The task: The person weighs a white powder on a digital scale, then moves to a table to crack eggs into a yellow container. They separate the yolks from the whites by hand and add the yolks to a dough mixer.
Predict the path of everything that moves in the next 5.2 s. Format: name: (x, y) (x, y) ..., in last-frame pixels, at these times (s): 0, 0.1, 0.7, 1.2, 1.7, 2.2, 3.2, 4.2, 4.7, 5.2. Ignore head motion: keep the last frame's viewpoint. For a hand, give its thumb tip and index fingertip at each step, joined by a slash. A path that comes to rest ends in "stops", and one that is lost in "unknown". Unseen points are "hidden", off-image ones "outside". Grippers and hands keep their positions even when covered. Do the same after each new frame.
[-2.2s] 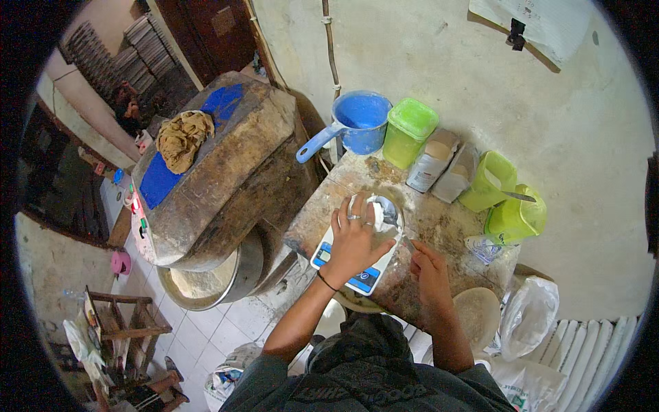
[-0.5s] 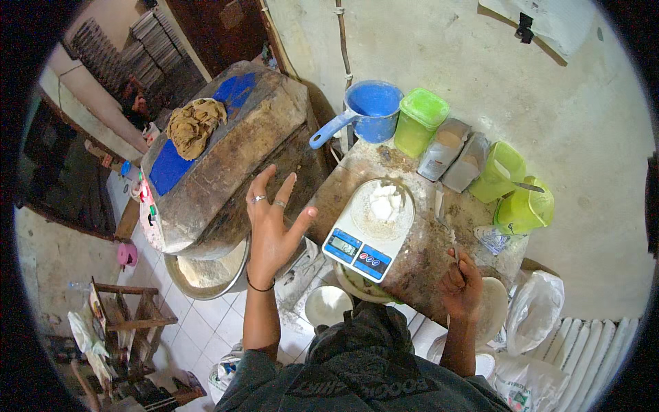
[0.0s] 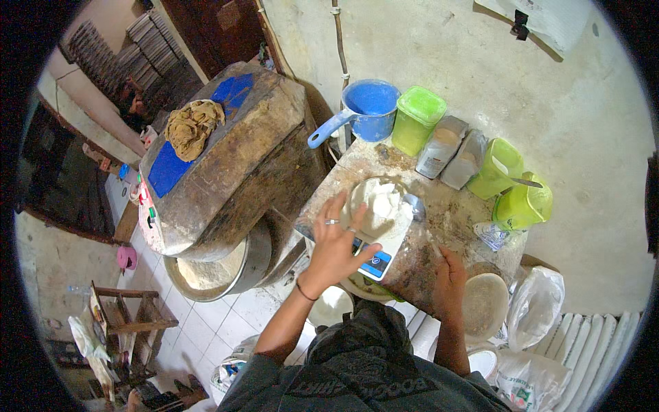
metal spoon: (425, 227) (422, 225) (406, 231) (401, 233) (461, 216) (428, 245) (410, 223) (412, 225) (413, 232) (483, 235)
left hand: (377, 246)/(365, 207) (388, 246)/(376, 203) (393, 244)/(381, 198) (395, 245)/(383, 201) (348, 208)/(328, 157) (302, 260)/(282, 228) (369, 228)/(385, 197) (356, 226)/(386, 202) (367, 242)/(380, 195) (272, 243)/(248, 210)
right hand: (443, 263)/(442, 249) (440, 260)/(438, 248) (418, 263)/(415, 251) (421, 257)/(409, 249) (471, 258)/(462, 246) (448, 277)/(443, 269) (438, 224)/(435, 220) (453, 228)/(443, 224) (458, 238)/(450, 233) (493, 261)/(484, 256)

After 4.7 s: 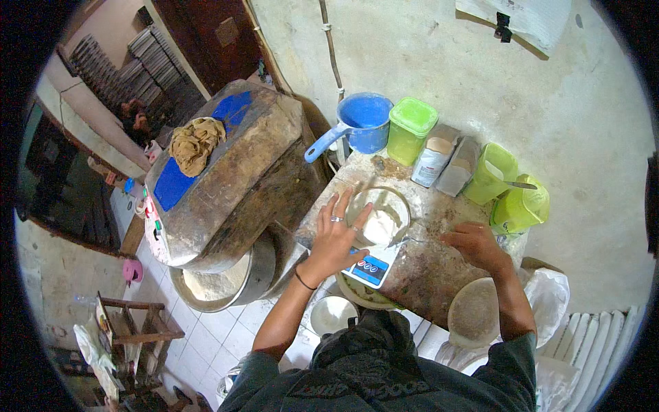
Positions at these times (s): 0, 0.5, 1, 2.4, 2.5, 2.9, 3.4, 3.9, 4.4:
metal spoon: (409, 240) (479, 240) (459, 249) (426, 262) (427, 260) (409, 248) (406, 238) (414, 240) (457, 249)
left hand: (364, 251)/(373, 205) (273, 254)/(249, 222) (286, 269)/(267, 239) (378, 277)/(401, 242) (375, 269)/(399, 231) (383, 218)/(399, 205) (371, 200)/(386, 196) (383, 193)/(376, 210) (382, 221)/(372, 216)
right hand: (453, 244)/(445, 239) (490, 265)/(481, 260) (463, 283)/(459, 274) (453, 283)/(448, 272) (456, 282)/(450, 272) (433, 276)/(429, 266) (427, 265)/(425, 252) (438, 269)/(435, 257) (476, 277)/(473, 271)

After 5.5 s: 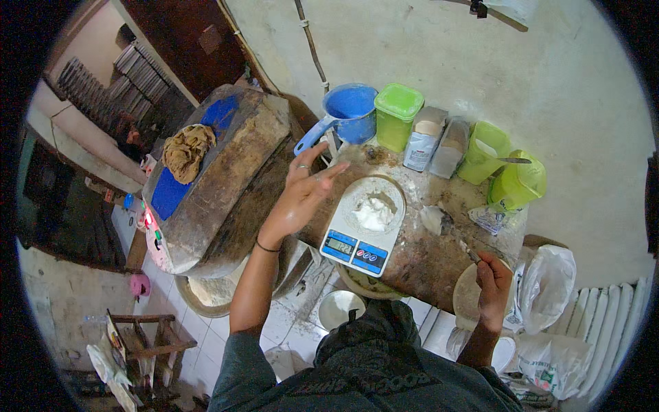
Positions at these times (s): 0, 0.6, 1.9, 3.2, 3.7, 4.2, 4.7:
metal spoon: (453, 237) (379, 298) (346, 313) stops
left hand: (332, 184)/(343, 168) (247, 295)/(261, 289) (344, 344)/(341, 330) (333, 374)/(331, 370) (352, 346)/(346, 335) (358, 360)/(357, 357) (310, 336)/(307, 328)
right hand: (480, 264)/(476, 256) (417, 309)/(412, 303) (367, 332)/(367, 334) (353, 313)/(375, 276) (351, 356)/(354, 349) (399, 347)/(402, 347) (459, 383)/(455, 385)

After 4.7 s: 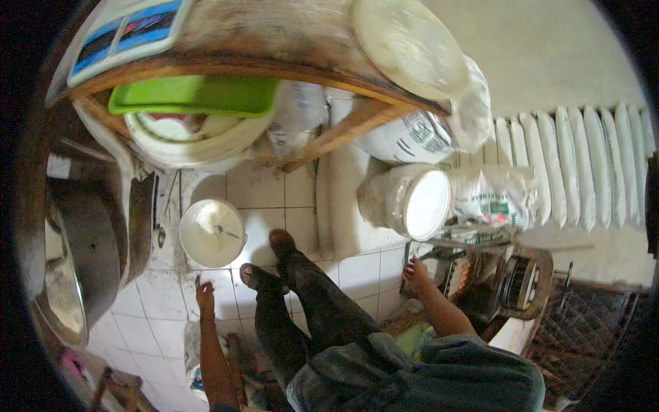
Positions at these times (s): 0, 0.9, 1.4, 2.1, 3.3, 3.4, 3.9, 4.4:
white round bucket lid: (426, 204) (318, 235) (226, 224) (192, 253) hidden hidden hidden hidden
left hand: (205, 283)/(198, 274) (283, 351)/(280, 345) (283, 369)/(283, 360) (248, 359)/(243, 352) unknown
right hand: (414, 255)/(409, 260) (347, 248)/(347, 239) (232, 262)/(226, 247) (219, 311)/(217, 301) unknown

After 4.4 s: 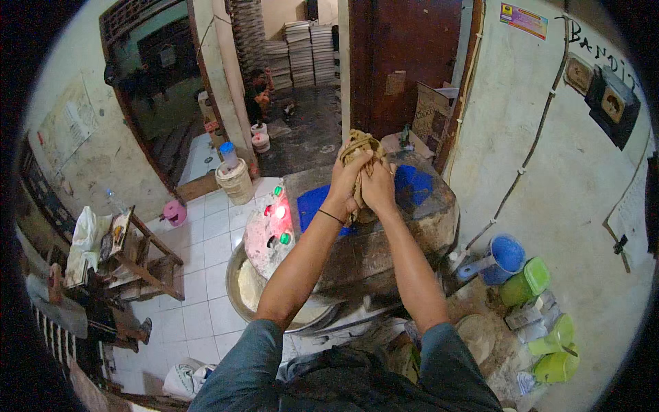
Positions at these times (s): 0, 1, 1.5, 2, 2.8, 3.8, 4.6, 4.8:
brown cloth rag: (362, 160) (370, 152) (364, 181) (365, 193) stops
left hand: (369, 152)/(360, 139) (343, 121)/(369, 118) (364, 181)/(359, 155) (234, 276)/(242, 235) outside unknown
right hand: (361, 167)/(367, 162) (401, 174)/(370, 183) (360, 347)/(361, 341) (415, 386)/(426, 379) (445, 360)/(469, 348) outside/(289, 407) unknown

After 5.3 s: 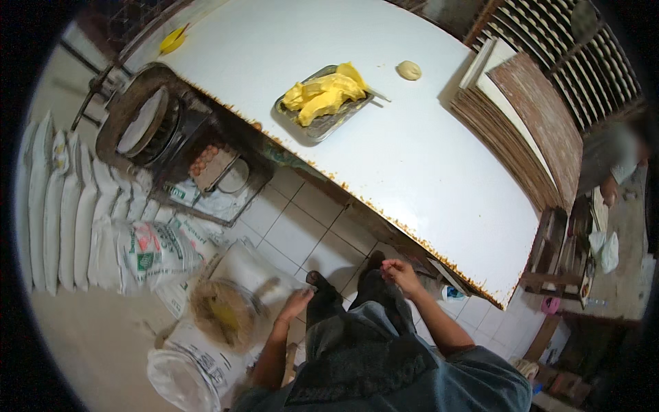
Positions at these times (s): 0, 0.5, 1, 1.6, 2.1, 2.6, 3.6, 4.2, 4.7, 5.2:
square yellow plastic container: hidden hidden hidden (373, 259) (369, 289) (421, 283) (492, 244) (495, 240) (517, 246) (574, 289)
left hand: (313, 292)/(311, 293) (332, 208)/(333, 204) (337, 220)/(339, 219) (352, 241)/(343, 249) (342, 280)/(335, 284) (398, 264)/(390, 267) (481, 224)/(476, 228) (487, 218)/(484, 220) (470, 218)/(468, 211) (448, 272)/(442, 263)
right hand: (387, 265)/(385, 261) (370, 244)/(376, 240) (384, 255)/(384, 252) (386, 291)/(394, 274) (381, 324)/(387, 309) (426, 320)/(435, 305) (497, 278)/(499, 269) (502, 271)/(502, 264) (513, 289)/(512, 279) (571, 312)/(566, 308)

